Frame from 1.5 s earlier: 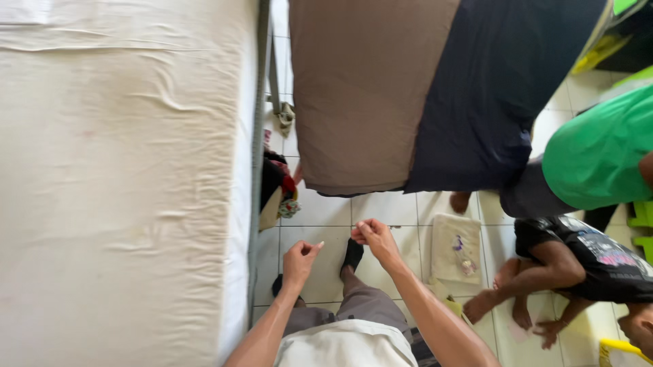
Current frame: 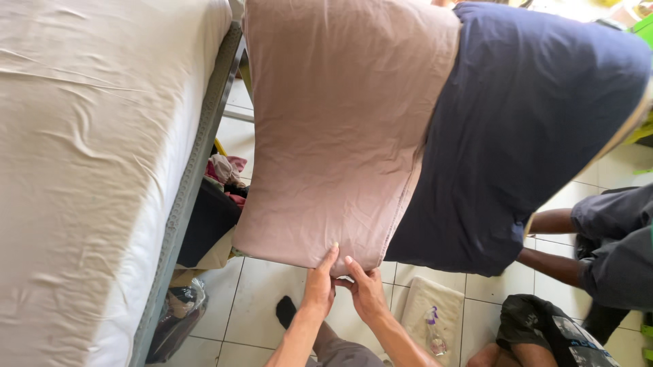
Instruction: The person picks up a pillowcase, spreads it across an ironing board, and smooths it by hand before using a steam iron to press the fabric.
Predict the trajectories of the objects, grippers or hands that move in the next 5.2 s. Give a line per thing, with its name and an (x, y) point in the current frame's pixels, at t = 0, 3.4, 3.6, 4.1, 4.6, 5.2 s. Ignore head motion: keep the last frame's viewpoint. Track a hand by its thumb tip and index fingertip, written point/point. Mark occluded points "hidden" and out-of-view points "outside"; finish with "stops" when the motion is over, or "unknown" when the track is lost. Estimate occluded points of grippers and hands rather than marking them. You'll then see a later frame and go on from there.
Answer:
mauve pillowcase: (337, 127) outside outside outside outside outside
left hand: (337, 247)/(336, 239) outside outside outside outside outside
right hand: (346, 259)/(342, 251) (86, 118)/(81, 118) (75, 144)/(84, 152) (97, 179)/(109, 175) outside outside

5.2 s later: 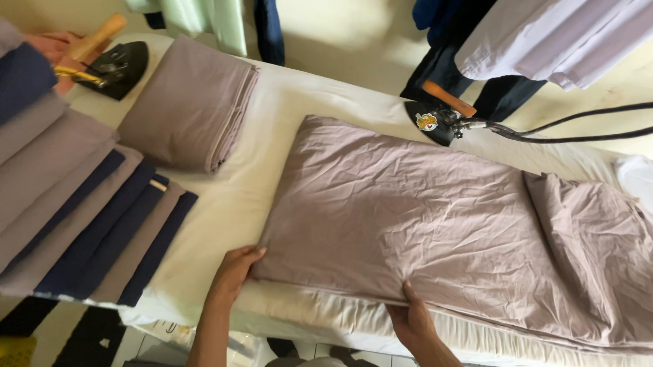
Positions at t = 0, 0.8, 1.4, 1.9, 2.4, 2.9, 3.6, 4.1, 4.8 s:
mauve pillowcase: (464, 229) (457, 202) (433, 183) (442, 211) (458, 228) (453, 231) (475, 233) (454, 234) (445, 230)
left hand: (265, 247)/(268, 244) (290, 184)/(290, 192) (275, 188)/(265, 199) (371, 234)/(363, 208) (426, 253)/(419, 222) (469, 267)/(455, 232) (508, 273)/(493, 240) (509, 271)/(494, 238) (589, 301)/(561, 267)
right hand: (402, 282)/(399, 280) (304, 119)/(320, 129) (281, 120)/(290, 115) (409, 219)/(428, 203) (485, 250)/(500, 234) (530, 240)/(552, 225) outside outside outside

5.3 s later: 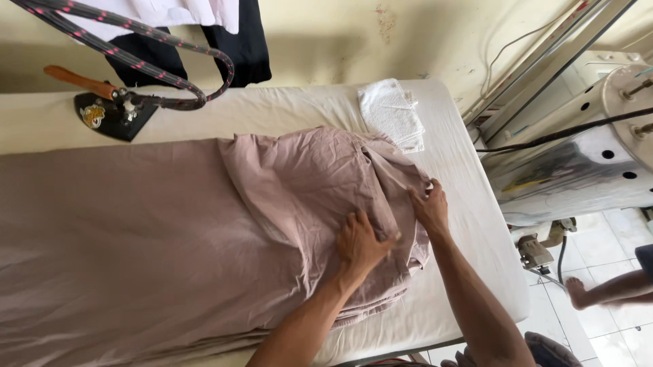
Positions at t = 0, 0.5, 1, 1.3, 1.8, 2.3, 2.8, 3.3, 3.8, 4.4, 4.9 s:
mauve pillowcase: (143, 250) (142, 252) (160, 230) (178, 224) (163, 232) (214, 227) (226, 228) (246, 229) (239, 199) (195, 217) (189, 194)
left hand: (393, 238)/(364, 220) (386, 223)/(377, 227) (355, 149)/(342, 141) (354, 125)/(352, 117) (355, 118)/(363, 110) (372, 159)/(357, 144) (387, 150)/(364, 140) (379, 152)/(364, 140) (390, 273)/(401, 265) (375, 154)/(359, 138) (373, 118)/(365, 124)
right hand: (407, 190)/(432, 180) (368, 188)/(357, 187) (361, 237)/(372, 218) (395, 171)/(393, 167) (348, 208)/(346, 195) (360, 236)/(379, 233) (364, 252)/(376, 269) (415, 265)/(408, 272) (413, 265)/(414, 252) (400, 296)/(398, 290) (417, 260)/(418, 260)

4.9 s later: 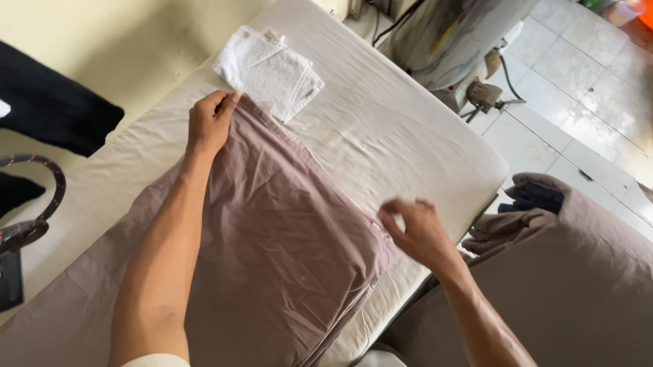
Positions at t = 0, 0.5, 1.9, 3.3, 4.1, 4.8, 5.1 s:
mauve pillowcase: (107, 326) (85, 348) outside (116, 323) (117, 326) outside outside
left hand: (237, 95)/(237, 105) (249, 111)/(226, 108) (334, 274)/(331, 255) (256, 178)/(266, 153) (302, 166)/(260, 116) (297, 259)/(294, 243) (299, 268)/(297, 253)
right hand: (373, 217)/(376, 212) (277, 193)/(292, 176) (376, 282)/(370, 265) (360, 267)/(373, 276) (303, 287)/(316, 275) (350, 258)/(351, 221) (340, 201)/(334, 188)

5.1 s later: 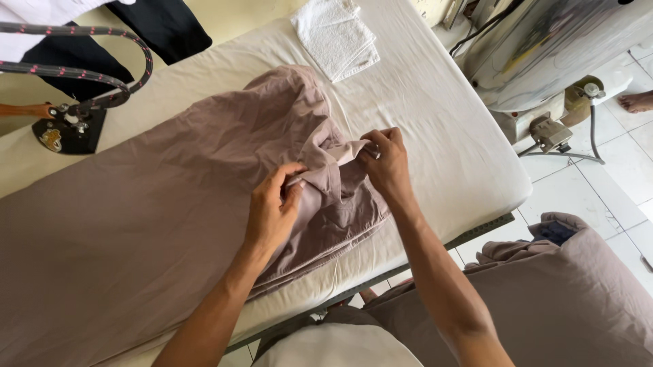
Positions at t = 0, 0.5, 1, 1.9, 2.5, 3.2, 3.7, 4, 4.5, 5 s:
mauve pillowcase: (122, 250) (124, 245) (116, 244) (98, 255) (90, 227) (114, 222) (121, 223) (111, 213) (110, 206) (119, 186)
left hand: (299, 183)/(302, 169) (313, 187)/(315, 168) (264, 272)/(274, 237) (267, 262)/(268, 241) (272, 113)/(258, 105) (259, 101)/(256, 83) (268, 100)/(261, 76) (293, 83)/(281, 77) (309, 66)/(304, 80) (293, 45)/(283, 69)
right hand: (358, 156)/(357, 143) (341, 231)/(338, 227) (388, 216)/(380, 222) (332, 157)/(348, 142) (267, 147)/(251, 127) (305, 104)/(320, 91) (324, 106)/(329, 95) (279, 65)/(273, 84) (289, 68)/(289, 93) (294, 76)/(292, 84)

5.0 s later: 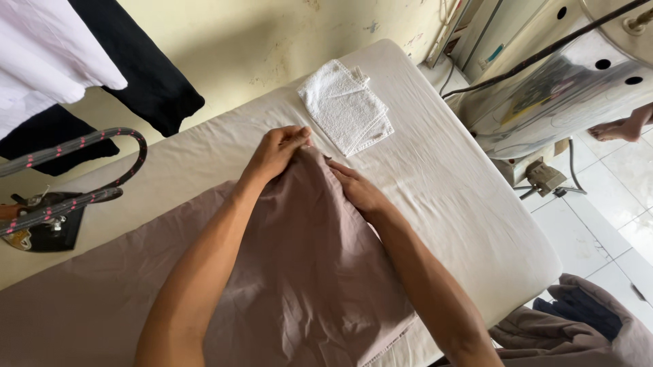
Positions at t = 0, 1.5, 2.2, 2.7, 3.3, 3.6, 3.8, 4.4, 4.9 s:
mauve pillowcase: (117, 326) (132, 341) (146, 322) (138, 326) (133, 344) outside outside outside outside
left hand: (312, 131)/(299, 151) (329, 207)/(329, 174) (360, 145)/(343, 147) (330, 148)/(315, 153) (257, 147)/(255, 145) (207, 310)/(191, 293) outside outside outside
right hand: (317, 168)/(311, 170) (400, 307)/(399, 304) (373, 275)/(402, 266) (374, 276)/(400, 271) (374, 274)/(401, 260) (352, 289)/(367, 248) (362, 280)/(379, 243) outside outside

